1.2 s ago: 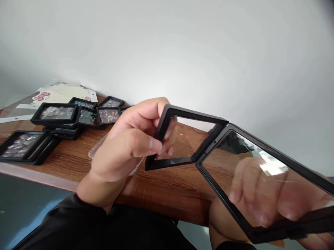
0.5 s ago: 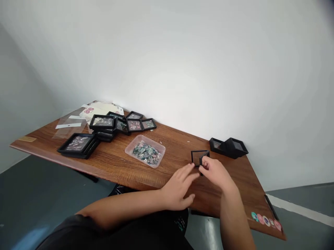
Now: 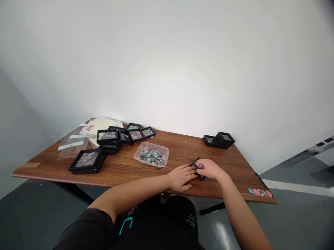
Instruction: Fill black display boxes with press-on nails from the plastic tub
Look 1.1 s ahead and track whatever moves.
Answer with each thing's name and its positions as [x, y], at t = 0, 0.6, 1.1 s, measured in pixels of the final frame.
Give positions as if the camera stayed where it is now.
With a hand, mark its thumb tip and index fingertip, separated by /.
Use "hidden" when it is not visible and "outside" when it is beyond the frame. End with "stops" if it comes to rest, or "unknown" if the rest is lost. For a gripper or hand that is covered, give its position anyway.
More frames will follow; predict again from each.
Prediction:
black hinged display box with clear film: [198, 167] [197, 165] [190, 153]
left hand: [193, 188]/[197, 179] [190, 187]/[193, 176] [192, 181]/[193, 165]
right hand: [194, 170]/[195, 167] [200, 154]/[197, 152] unknown

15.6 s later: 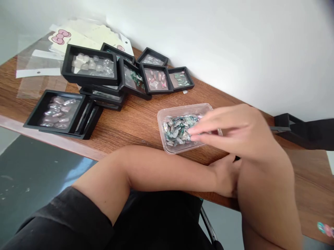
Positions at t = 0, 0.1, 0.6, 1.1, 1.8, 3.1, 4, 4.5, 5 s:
glossy teal press-on nail: hidden hidden hidden hidden [217, 150] [217, 148] [220, 148] [215, 151] [211, 144]
left hand: [244, 190]/[243, 177] [242, 191]/[245, 175] [220, 199]/[224, 171] [207, 200]/[222, 176] [208, 196]/[222, 179] [207, 193]/[222, 178] [207, 193]/[221, 178] [207, 194]/[221, 178] [204, 192]/[217, 176]
right hand: [195, 141]/[190, 139] [216, 153]/[211, 148] [233, 158]/[228, 155] [216, 154]/[210, 151] [217, 154]/[216, 151] [220, 153]/[219, 149] [223, 150]/[227, 159] [217, 155]/[217, 154] [212, 148]/[216, 151]

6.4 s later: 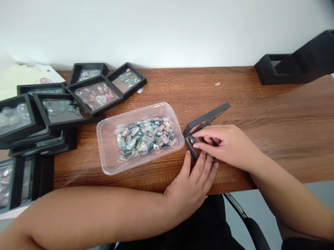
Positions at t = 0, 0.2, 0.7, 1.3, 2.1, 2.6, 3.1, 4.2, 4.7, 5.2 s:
dark green press-on nail: hidden hidden hidden hidden hidden hidden hidden hidden [146, 166] [197, 153]
left hand: [209, 193]/[217, 164] [209, 194]/[218, 165] [207, 187]/[219, 167] [207, 191]/[221, 169] [208, 189]/[219, 168] [206, 192]/[221, 170] [207, 192]/[222, 169] [207, 190]/[222, 168] [203, 188]/[220, 170] [208, 188]/[218, 167]
right hand: [197, 143]/[195, 139] [206, 143]/[202, 136] [146, 133]/[145, 133] [148, 130]/[148, 135] [163, 123]/[163, 123] [156, 137]/[158, 144] [151, 130]/[150, 137] [154, 144]/[153, 151] [145, 169]/[142, 167] [192, 154]/[180, 152]

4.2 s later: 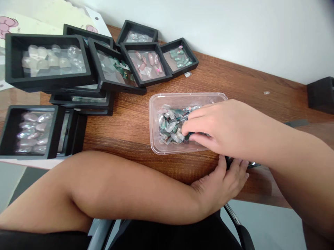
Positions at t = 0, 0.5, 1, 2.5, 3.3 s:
dark green press-on nail: hidden [218, 153] [312, 155] [325, 186] outside
left hand: [232, 191]/[247, 175] [227, 188]/[244, 176] [228, 189]/[244, 173] [312, 188]/outside [330, 212]/outside
right hand: [195, 132]/[193, 138] [220, 155]/[208, 152] [290, 155]/[283, 149] [323, 207]/[329, 193] [329, 208]/outside

